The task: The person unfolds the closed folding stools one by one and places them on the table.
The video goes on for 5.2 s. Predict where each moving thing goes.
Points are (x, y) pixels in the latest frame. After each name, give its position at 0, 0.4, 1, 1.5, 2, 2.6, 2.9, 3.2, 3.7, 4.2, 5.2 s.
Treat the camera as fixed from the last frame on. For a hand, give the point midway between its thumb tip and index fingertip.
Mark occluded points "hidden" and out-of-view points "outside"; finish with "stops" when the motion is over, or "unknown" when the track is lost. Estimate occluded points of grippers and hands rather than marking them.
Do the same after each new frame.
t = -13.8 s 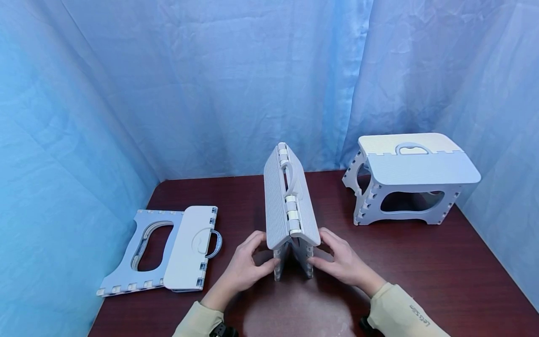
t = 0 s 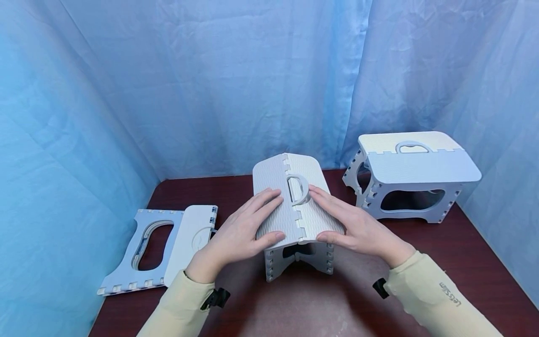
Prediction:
right hand: (315, 214) (315, 215) (315, 216) (315, 217) (314, 218) (313, 219) (313, 218) (312, 218) (310, 225) (299, 237) (322, 224)

